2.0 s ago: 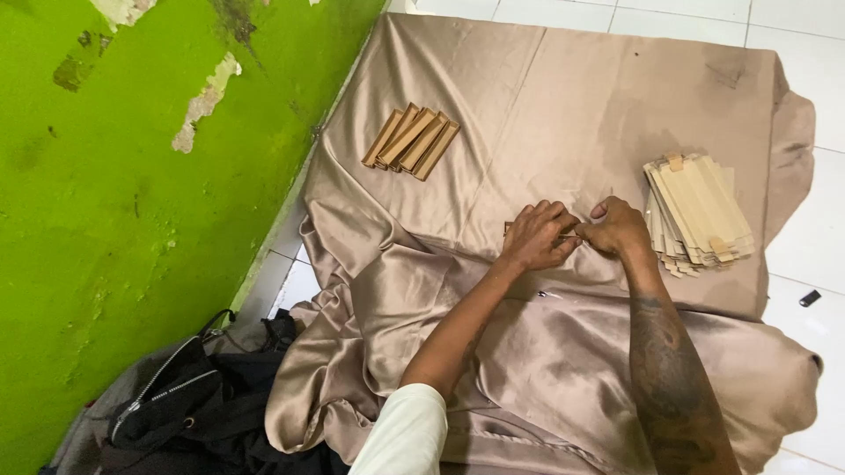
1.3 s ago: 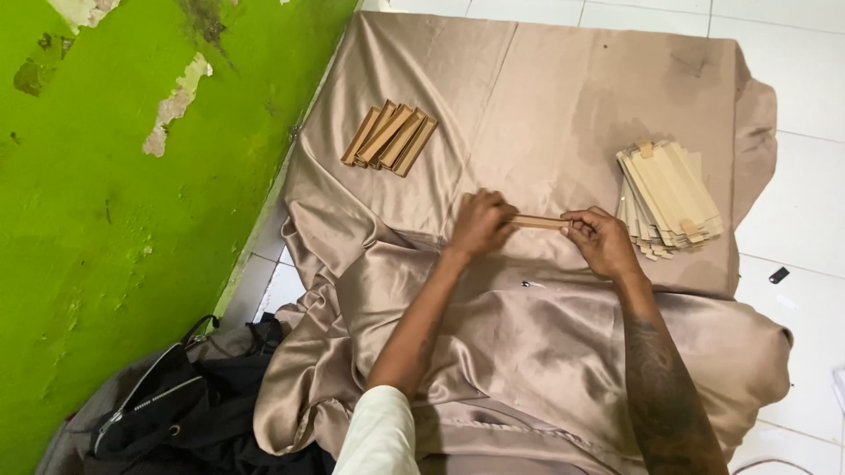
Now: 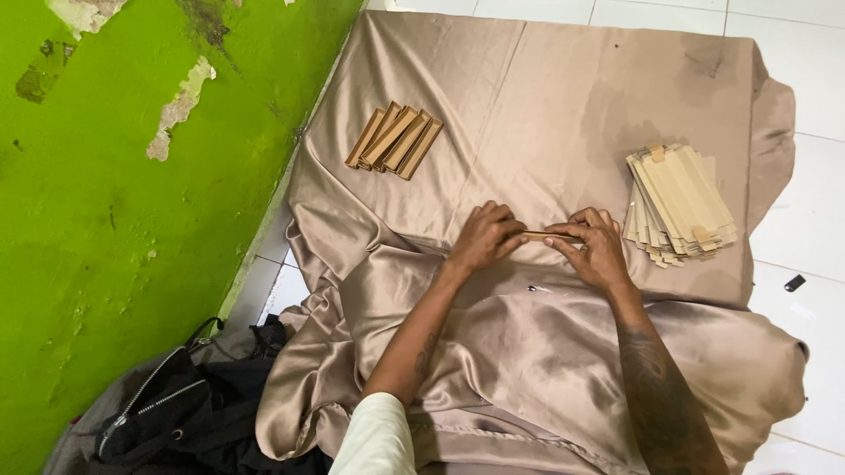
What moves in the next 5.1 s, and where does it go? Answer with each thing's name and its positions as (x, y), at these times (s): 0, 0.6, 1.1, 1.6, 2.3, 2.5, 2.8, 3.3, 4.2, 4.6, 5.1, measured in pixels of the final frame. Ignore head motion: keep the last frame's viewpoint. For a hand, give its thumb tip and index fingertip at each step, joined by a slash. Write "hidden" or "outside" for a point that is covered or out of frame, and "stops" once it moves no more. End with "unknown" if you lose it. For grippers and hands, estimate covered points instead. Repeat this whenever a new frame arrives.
narrow folded brown cardboard box: (541, 236) (533, 233) (531, 232) (413, 136) (417, 145) stops
creased tan cardboard box blank: (681, 194) (681, 194) (681, 194) (681, 194) (681, 194) (681, 194) (681, 194) (673, 197) (558, 218) (555, 212) (554, 211)
left hand: (524, 241)/(523, 232) (496, 236)/(497, 226) (491, 234)/(493, 226) (398, 167)/(393, 162) (507, 193)/(502, 176) (522, 194)/(515, 187) (518, 194)/(514, 190) (523, 197)/(515, 189) (529, 205)/(524, 191) (509, 198)/(522, 190) (504, 197)/(513, 194)
right hand: (549, 244)/(547, 232) (553, 242)/(554, 230) (557, 245)/(558, 226) (551, 248)/(560, 223) (555, 245)/(558, 225) (556, 249)/(556, 229) (647, 202)/(677, 177) (666, 213)/(669, 203) (547, 251)/(549, 231) (576, 233)/(587, 229) (609, 229)/(598, 222)

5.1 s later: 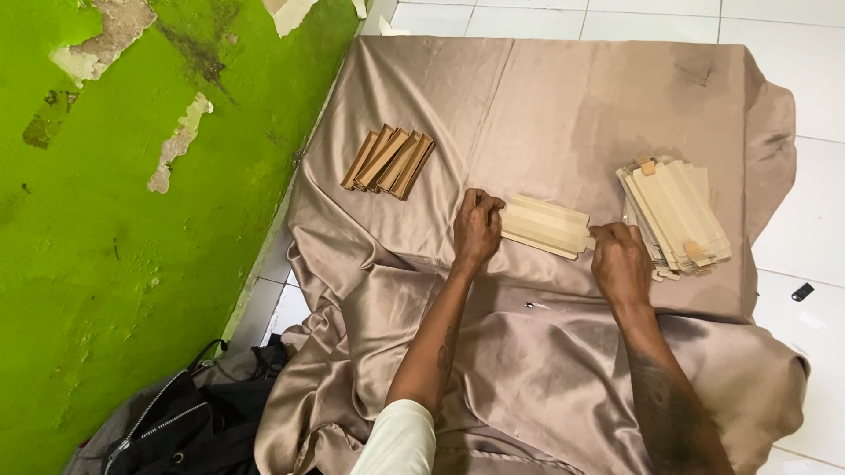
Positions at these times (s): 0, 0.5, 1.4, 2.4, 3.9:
left hand: (494, 213)/(502, 209) (499, 219)/(507, 217) (507, 226)/(510, 211) (513, 239)/(510, 213) (510, 224)/(504, 221)
right hand: (601, 241)/(590, 234) (594, 250)/(585, 235) (591, 244)/(602, 233) (585, 242)/(586, 233) (579, 236)/(588, 231)

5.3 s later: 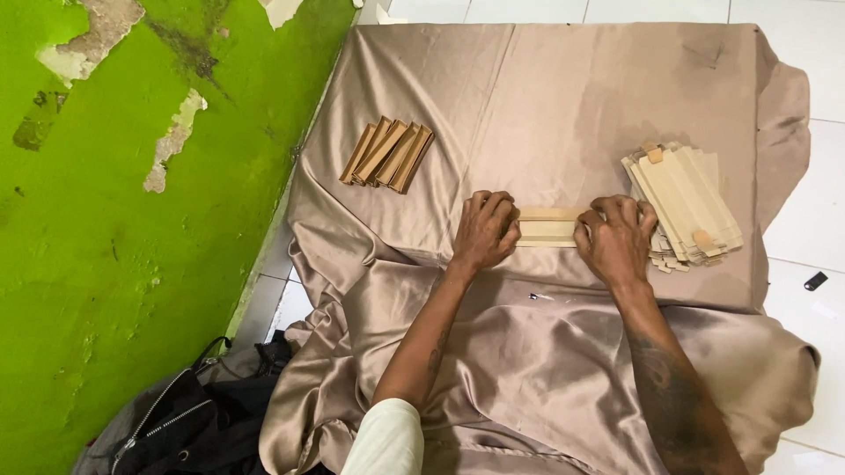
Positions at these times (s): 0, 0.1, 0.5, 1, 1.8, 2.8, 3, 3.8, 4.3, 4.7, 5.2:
creased tan cardboard box blank: (547, 227) (546, 227) (543, 235) (543, 242) (553, 243) (539, 236) (532, 234) stops
left hand: (515, 225)/(513, 219) (515, 226)/(517, 221) (517, 229)/(520, 224) (518, 227)/(517, 226) (542, 258)/(522, 228) (540, 261)/(502, 213) (514, 255)/(509, 231) (513, 245)/(516, 241) (494, 244)/(487, 240) (511, 238)/(511, 234) (507, 231)/(510, 229)
right hand: (581, 223)/(582, 221) (573, 223)/(569, 215) (568, 225)/(562, 224) (568, 237)/(560, 230) (594, 246)/(589, 239) (590, 241)/(599, 219) (584, 247)/(581, 249) (558, 253)/(547, 245) (570, 249)/(569, 241) (566, 240)/(561, 231) (563, 238)/(559, 232)

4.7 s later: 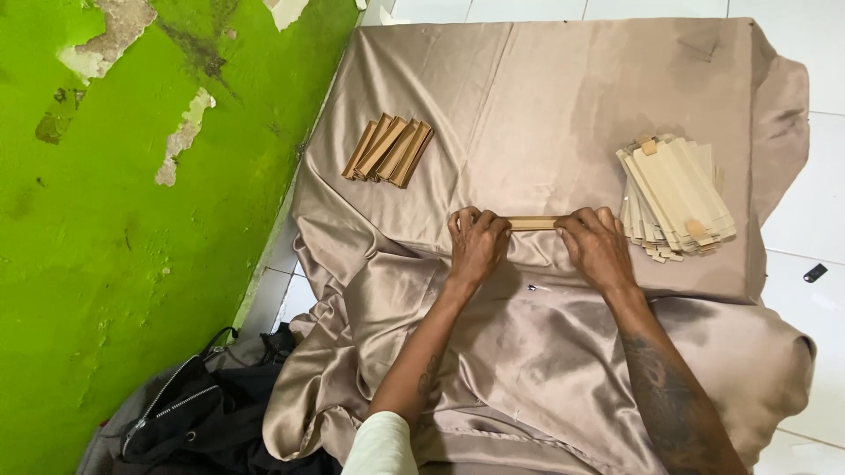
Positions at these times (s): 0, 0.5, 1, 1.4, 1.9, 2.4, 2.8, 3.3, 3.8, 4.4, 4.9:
left hand: (507, 234)/(507, 229) (503, 227)/(507, 225) (498, 250)/(496, 235) (495, 242)/(485, 227) (498, 246)/(498, 239) (500, 245)/(488, 233) (499, 245)/(490, 226) (496, 247)/(498, 244) (499, 248)/(502, 246) (497, 250)/(484, 238) (498, 247)/(485, 220)
right hand: (561, 235)/(556, 227) (558, 233)/(554, 228) (561, 248)/(555, 239) (584, 238)/(583, 229) (560, 245)/(566, 234) (566, 238)/(576, 225) (569, 239)/(568, 223) (577, 235)/(571, 227) (564, 242)/(566, 220) (556, 242)/(555, 231) (556, 245)/(549, 230)

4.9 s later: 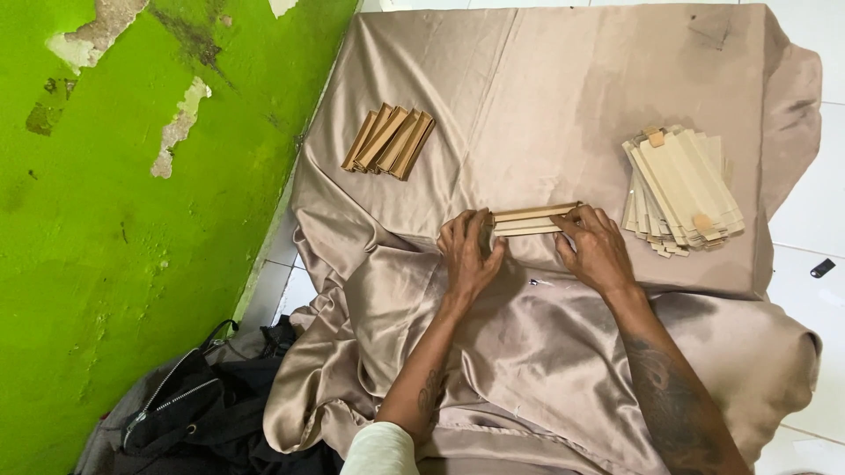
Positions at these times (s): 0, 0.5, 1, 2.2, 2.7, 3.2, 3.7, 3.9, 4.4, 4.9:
left hand: (500, 242)/(487, 215) (480, 217)/(483, 210) (491, 220)/(492, 209) (497, 224)/(499, 207) stops
right hand: (559, 240)/(553, 225) (557, 239)/(561, 217) (561, 224)/(558, 200) (558, 229)/(566, 213) (584, 224)/(583, 209) (592, 225)/(587, 215) (581, 224)/(575, 212) (578, 225)/(575, 210) (576, 225)/(572, 211) (567, 220)/(583, 205)

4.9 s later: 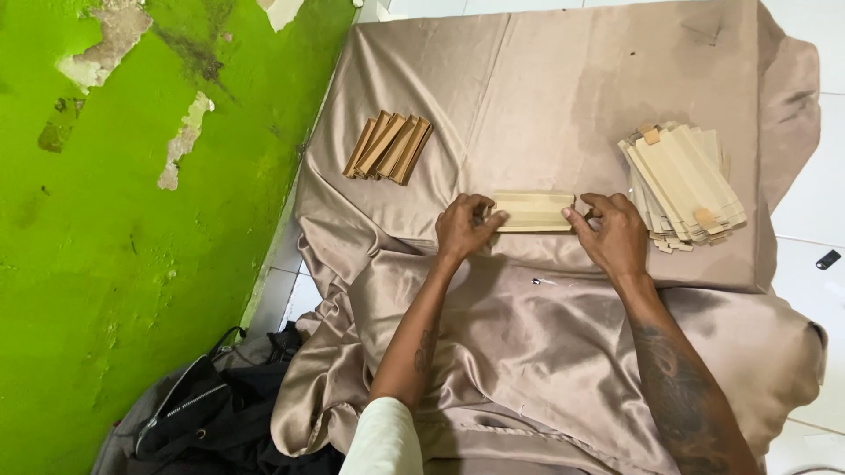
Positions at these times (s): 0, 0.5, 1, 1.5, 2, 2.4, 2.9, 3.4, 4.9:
left hand: (503, 219)/(492, 208) (493, 222)/(485, 210) (495, 222)/(492, 216) (510, 227)/(504, 225) (509, 226)/(506, 215) (481, 221)/(496, 212) (483, 231)/(492, 213) (490, 222)/(493, 212) (486, 233)/(496, 224)
right hand: (567, 217)/(583, 201) (575, 226)/(581, 199) (570, 228)/(601, 192) (557, 229)/(554, 206) (555, 236)/(553, 218) (580, 225)/(579, 217) (588, 235)/(582, 225) (586, 232)/(582, 226) (578, 230)/(576, 219)

